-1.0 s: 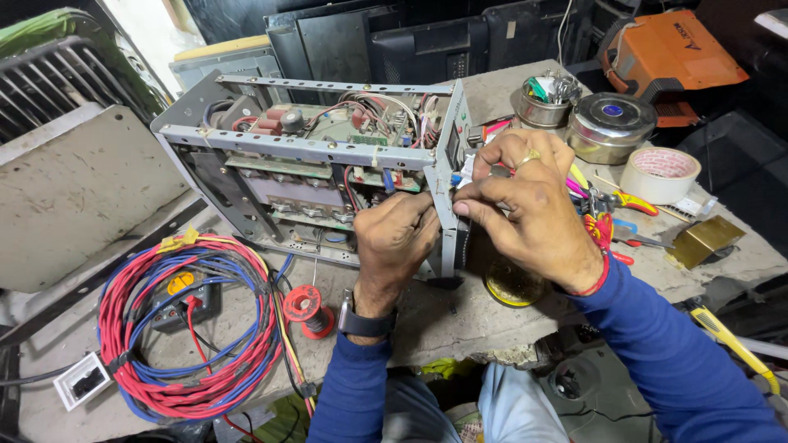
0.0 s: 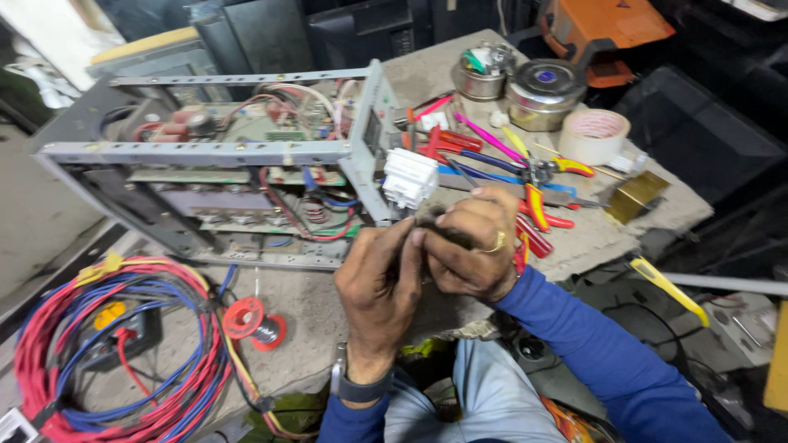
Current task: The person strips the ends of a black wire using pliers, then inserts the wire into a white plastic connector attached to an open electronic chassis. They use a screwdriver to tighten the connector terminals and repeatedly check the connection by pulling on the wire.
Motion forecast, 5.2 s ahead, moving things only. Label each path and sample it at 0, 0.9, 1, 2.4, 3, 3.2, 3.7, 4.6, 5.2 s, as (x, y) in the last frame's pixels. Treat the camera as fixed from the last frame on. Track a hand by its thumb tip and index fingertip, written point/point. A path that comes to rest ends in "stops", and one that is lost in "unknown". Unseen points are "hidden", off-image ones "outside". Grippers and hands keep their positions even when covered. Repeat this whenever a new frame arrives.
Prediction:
red and yellow handled pliers: (539, 176) (522, 181) (535, 176) (472, 266) (457, 256) (484, 246) (512, 173) (508, 172) hidden
thin black wire: (419, 221) hidden hidden (425, 239) (428, 212) (416, 221) (384, 242) stops
left hand: (417, 235)/(412, 220) (455, 281)/(429, 262) (463, 303)/(415, 267) (428, 254)/(424, 227) (433, 227)/(422, 212) (431, 229)/(420, 213) (459, 322)/(470, 300) (336, 206)/(336, 191) (322, 205)/(304, 189)
right hand: (431, 241)/(427, 238) (517, 200)/(543, 135) (525, 188)/(552, 123) (463, 297)/(456, 261) (447, 290)/(443, 247) (462, 275)/(473, 243) (495, 187)/(528, 139) (418, 222)/(398, 183) (427, 198)/(419, 164)

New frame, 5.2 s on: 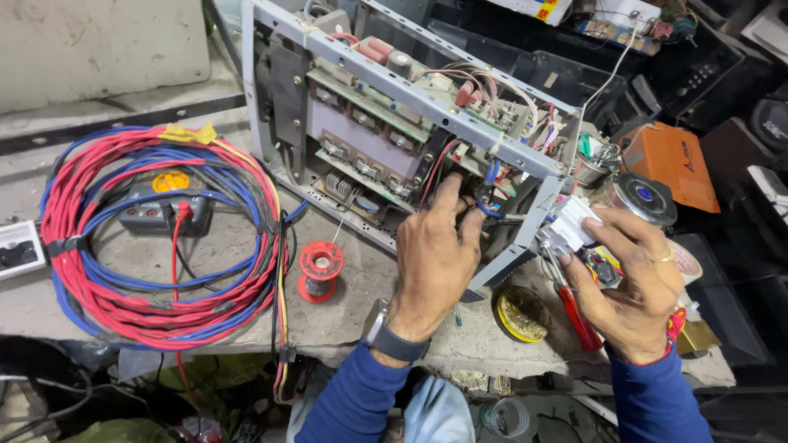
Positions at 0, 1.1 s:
left hand: (473, 210)/(462, 188) (510, 217)/(487, 197)
right hand: (566, 253)/(591, 224) (561, 251)/(576, 231)

